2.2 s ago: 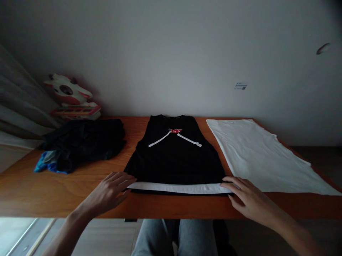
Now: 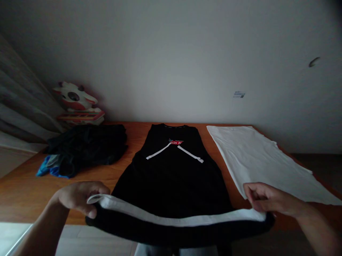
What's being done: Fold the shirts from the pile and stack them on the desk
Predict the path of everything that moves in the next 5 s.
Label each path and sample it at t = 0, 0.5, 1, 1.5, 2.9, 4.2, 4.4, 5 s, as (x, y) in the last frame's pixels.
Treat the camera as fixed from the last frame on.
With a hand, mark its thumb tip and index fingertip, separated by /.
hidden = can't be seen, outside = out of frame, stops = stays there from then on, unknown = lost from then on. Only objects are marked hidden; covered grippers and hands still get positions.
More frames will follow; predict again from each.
black shirt with white hem: (174, 178) (173, 151) (172, 152) (172, 159) (175, 182) (176, 169) (175, 173) (175, 176)
left hand: (93, 215)/(98, 207) (129, 137)/(126, 135) (129, 161)/(128, 161) (126, 169)/(126, 165) (136, 154)/(131, 149) (114, 190)/(112, 181) (110, 197)/(109, 187) (162, 189)/(161, 170)
right hand: (253, 206)/(256, 206) (217, 150)/(220, 152) (220, 164)/(221, 166) (223, 174)/(228, 180) (218, 155)/(216, 154) (233, 191)/(232, 185) (238, 198)/(237, 191) (183, 186)/(185, 171)

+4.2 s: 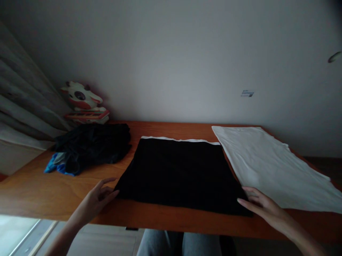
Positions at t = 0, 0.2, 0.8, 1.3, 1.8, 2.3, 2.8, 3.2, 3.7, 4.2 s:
black shirt with white hem: (180, 171) (179, 174) (179, 177) (179, 179) (178, 180) (178, 180) (178, 180) (176, 182) (177, 185) (201, 180)
left hand: (117, 190)/(115, 180) (113, 197)/(112, 187) (165, 191)/(164, 171) (163, 193)/(162, 173) (174, 161)/(172, 153) (156, 153)/(151, 145) (149, 151)/(145, 145) (147, 150)/(144, 147) (149, 151)/(148, 150) (163, 140)/(162, 141)
right hand: (241, 195)/(239, 189) (246, 203)/(244, 195) (187, 189)/(189, 173) (187, 186)/(190, 175) (179, 163)/(179, 154) (198, 157)/(205, 149) (204, 156)/(212, 149) (206, 156)/(213, 151) (209, 160)/(210, 158) (235, 174)/(234, 170)

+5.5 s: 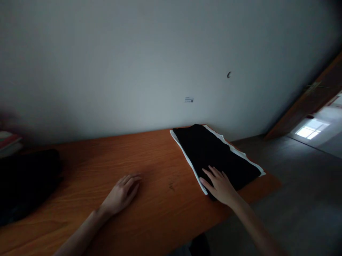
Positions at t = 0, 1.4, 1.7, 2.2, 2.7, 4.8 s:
black shirt with grey marbled panel: (27, 181) (27, 181) (27, 181) (27, 181) (34, 186) (145, 170)
left hand: (137, 185)/(142, 181) (104, 194)/(94, 184) (103, 195)/(94, 186) outside outside (60, 180)/(79, 176)
right hand: (201, 178)/(202, 170) (159, 184)/(160, 171) (151, 186)/(151, 177) (146, 181)/(147, 174) (144, 180)/(145, 176) unknown

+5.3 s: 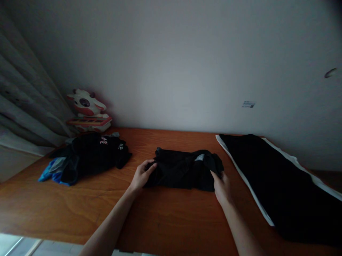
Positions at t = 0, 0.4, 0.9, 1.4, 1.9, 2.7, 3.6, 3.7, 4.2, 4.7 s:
black shirt with grey marbled panel: (183, 171) (183, 169) (180, 163) (183, 169) (185, 166) (189, 168) (187, 182) (190, 181) (189, 175) (185, 185)
left hand: (156, 163)/(156, 162) (161, 173)/(160, 167) (138, 154)/(140, 155) (156, 165)/(150, 155) (162, 180)/(171, 178) (162, 172)/(155, 174) (168, 164)/(167, 166) (159, 157)/(159, 158) (156, 158)/(153, 157) (148, 164)/(152, 160)
right hand: (210, 168)/(209, 167) (203, 169)/(211, 168) (218, 166)/(219, 164) (209, 169)/(217, 162) (171, 177)/(176, 180) (199, 181)/(209, 164) (213, 170)/(207, 168) (229, 165)/(224, 163) (223, 176)/(226, 172) (206, 183)/(216, 195)

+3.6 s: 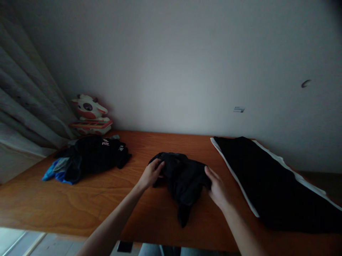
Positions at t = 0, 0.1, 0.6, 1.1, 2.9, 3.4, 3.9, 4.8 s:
black shirt with grey marbled panel: (183, 179) (185, 178) (185, 173) (181, 183) (178, 181) stops
left hand: (166, 162)/(164, 165) (157, 156)/(157, 157) (155, 157)/(151, 157) (147, 164)/(151, 161) (149, 160)/(147, 155) (137, 154)/(137, 157) (116, 142)/(115, 142) (147, 181)/(146, 181)
right hand: (206, 168)/(201, 166) (219, 162)/(216, 162) (215, 173)/(218, 170) (199, 180)/(209, 190) (219, 145)/(216, 148) (197, 165)/(202, 160) (212, 173)/(216, 170) (204, 198)/(208, 201)

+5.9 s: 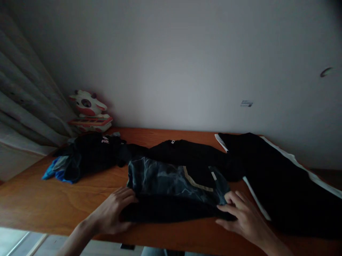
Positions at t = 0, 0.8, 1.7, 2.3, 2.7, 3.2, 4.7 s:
black shirt with grey marbled panel: (176, 181) (176, 180) (177, 187) (176, 186) (176, 186) (175, 174) (177, 169)
left hand: (130, 211)/(137, 202) (148, 150)/(149, 150) (145, 173)/(143, 169) (136, 157)/(139, 155) (140, 176)/(143, 174) (158, 134)/(155, 127) (165, 154)/(158, 145)
right hand: (218, 211)/(218, 207) (209, 152)/(212, 148) (214, 172)/(215, 166) (218, 162)/(214, 160) (212, 180)/(208, 178) (199, 142)/(200, 132) (222, 149)/(226, 148)

